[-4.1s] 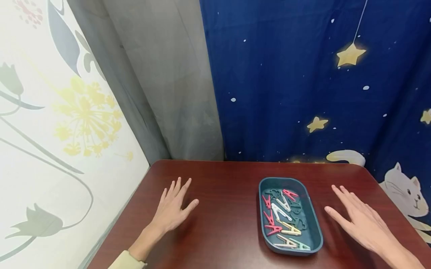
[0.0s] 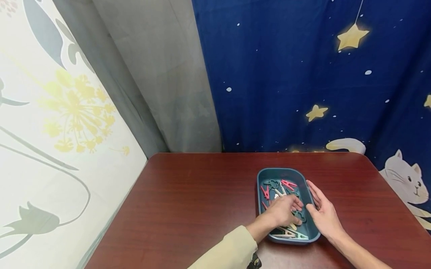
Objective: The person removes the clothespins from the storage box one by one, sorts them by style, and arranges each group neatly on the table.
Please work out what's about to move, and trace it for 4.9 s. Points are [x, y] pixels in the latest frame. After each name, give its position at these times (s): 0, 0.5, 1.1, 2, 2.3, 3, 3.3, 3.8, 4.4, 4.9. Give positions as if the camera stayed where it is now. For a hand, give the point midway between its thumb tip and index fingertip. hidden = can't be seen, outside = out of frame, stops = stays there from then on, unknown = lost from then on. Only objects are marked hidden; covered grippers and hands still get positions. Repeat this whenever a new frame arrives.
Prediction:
dark green plant clip: [300, 216] [302, 215] [298, 207] [281, 175] [264, 171] [237, 176] [234, 180] stops
left hand: [300, 216] [303, 215] [301, 210] [279, 173] [261, 166] [232, 171] [228, 175] [226, 177] [225, 176] [222, 163]

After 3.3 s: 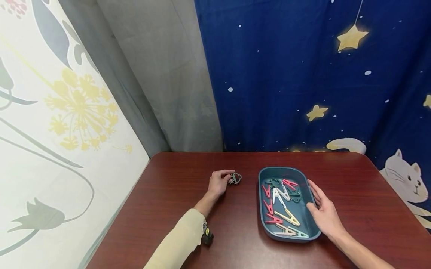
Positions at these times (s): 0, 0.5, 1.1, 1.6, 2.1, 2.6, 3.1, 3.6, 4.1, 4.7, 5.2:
left hand: [229, 174] [227, 176] [227, 175] [223, 162] [244, 148] [280, 160] [290, 172] [295, 184] [296, 190] [297, 196] [299, 201]

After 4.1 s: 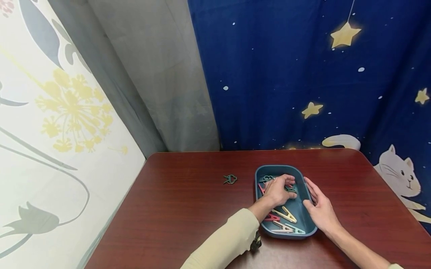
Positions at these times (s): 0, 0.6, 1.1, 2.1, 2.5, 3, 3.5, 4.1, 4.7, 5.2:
dark green plant clip: [292, 191] [292, 193] [294, 195] [297, 190] [298, 183] [288, 173] [260, 163] [235, 178] [232, 194] [231, 197]
left hand: [293, 187] [293, 194] [296, 199] [298, 187] [296, 178] [283, 168] [252, 160] [228, 176] [224, 190] [224, 193]

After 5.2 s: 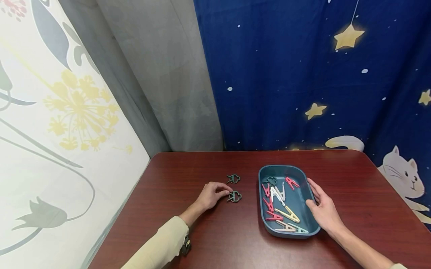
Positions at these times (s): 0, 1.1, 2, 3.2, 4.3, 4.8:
dark green plant clip: [270, 181] [270, 181] hidden [279, 180] [283, 183] [284, 183]
left hand: [228, 192] [236, 156] [276, 167] [276, 177] [279, 184] [283, 183]

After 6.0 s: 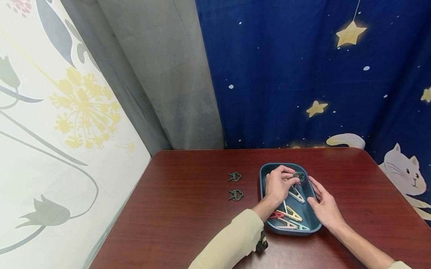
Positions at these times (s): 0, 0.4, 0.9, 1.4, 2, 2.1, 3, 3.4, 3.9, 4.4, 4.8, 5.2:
dark green plant clip: [299, 178] [290, 169] [269, 166] [249, 178] [239, 203] [239, 207] [237, 217] stops
left hand: [294, 176] [285, 167] [262, 164] [241, 175] [231, 200] [231, 203] [230, 213] [229, 214] [231, 192] [260, 162] [280, 163] [292, 174]

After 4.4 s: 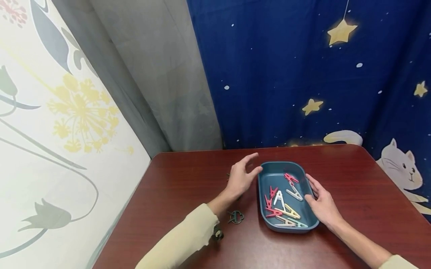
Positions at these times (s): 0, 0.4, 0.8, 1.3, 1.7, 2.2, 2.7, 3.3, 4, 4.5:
left hand: [257, 161] [277, 162] [290, 172] [292, 181] [292, 188] [294, 192] [296, 195] [295, 196] [297, 194] [292, 184]

